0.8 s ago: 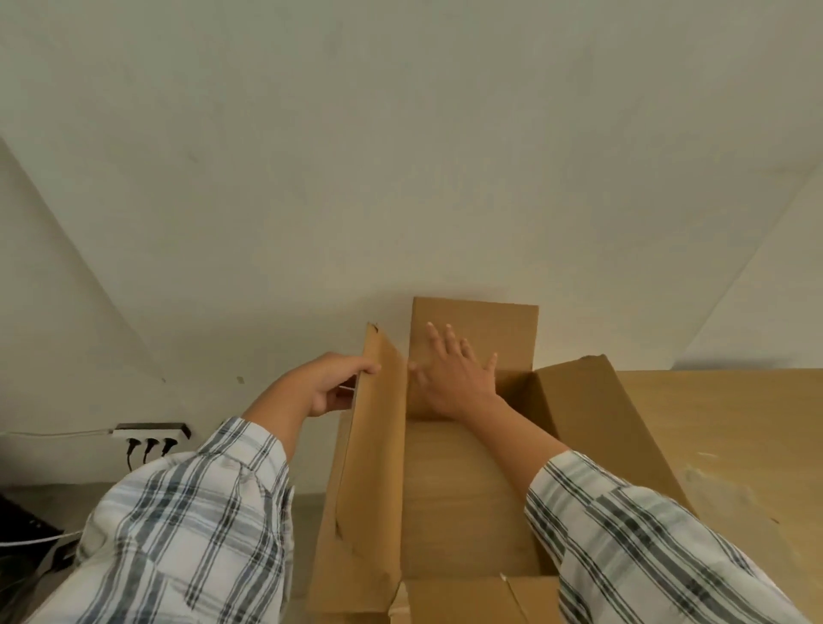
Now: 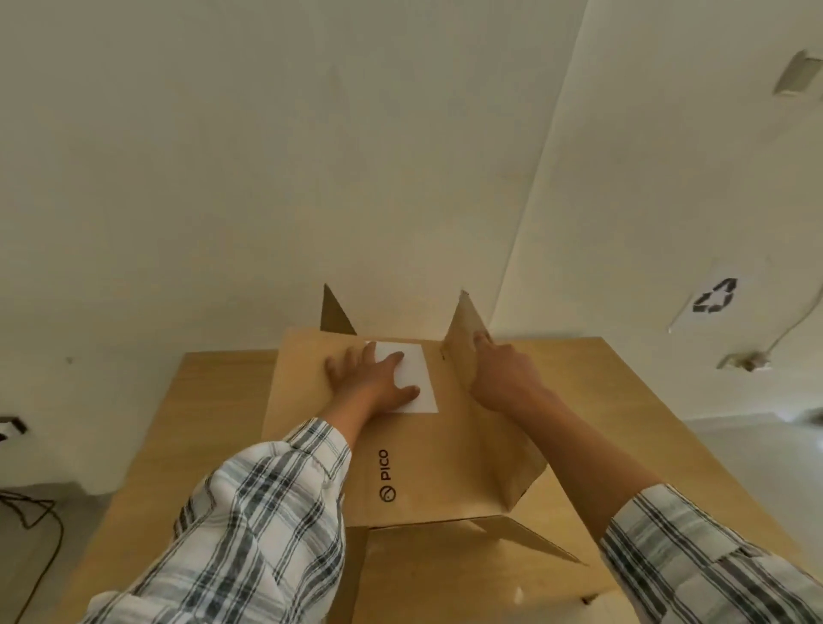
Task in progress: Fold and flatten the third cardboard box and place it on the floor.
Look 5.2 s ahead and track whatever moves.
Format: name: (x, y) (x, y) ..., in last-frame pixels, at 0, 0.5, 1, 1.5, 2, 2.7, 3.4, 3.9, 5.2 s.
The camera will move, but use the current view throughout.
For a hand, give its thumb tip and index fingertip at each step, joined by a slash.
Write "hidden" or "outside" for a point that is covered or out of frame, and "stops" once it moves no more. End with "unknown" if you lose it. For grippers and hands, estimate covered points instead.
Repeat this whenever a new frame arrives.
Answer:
brown PICO cardboard box with white labels: (401, 399) (389, 478) (387, 487) (384, 480) (384, 473) (386, 479) (404, 447) (556, 399) outside
left hand: (420, 386)/(400, 350) (411, 515)/(397, 463) (401, 523)/(384, 462) (398, 483)/(383, 434) (399, 489)/(395, 464) (348, 539)/(318, 522) (317, 467)/(303, 483) (479, 431)/(462, 441) outside/(807, 371)
right hand: (488, 376)/(479, 335) (483, 492)/(470, 437) (432, 490)/(429, 453) (401, 456)/(401, 423) (407, 491)/(412, 457) (453, 507)/(483, 479) (512, 463)/(533, 451) (696, 409)/(705, 390) outside

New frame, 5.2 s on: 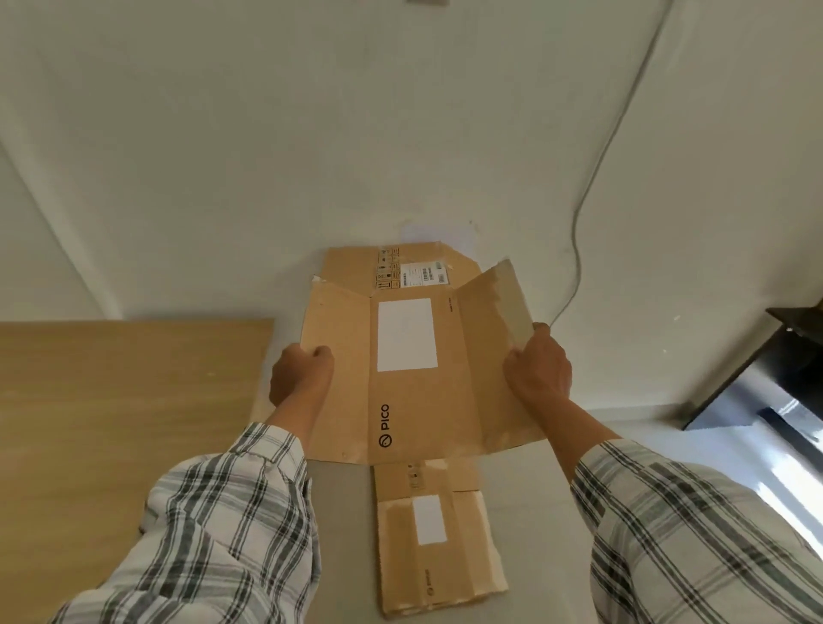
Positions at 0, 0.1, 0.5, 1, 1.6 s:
brown PICO cardboard box with white labels: (408, 340) (427, 350) (447, 420) (436, 506) (431, 524)
left hand: (322, 352)/(317, 360) (346, 365)/(339, 374) (389, 438)/(383, 443) (393, 523)/(390, 525) (395, 554)/(375, 537)
right hand: (519, 352)/(532, 332) (537, 362)/(549, 341) (531, 426)/(538, 410) (492, 517)/(500, 503) (475, 552)/(486, 521)

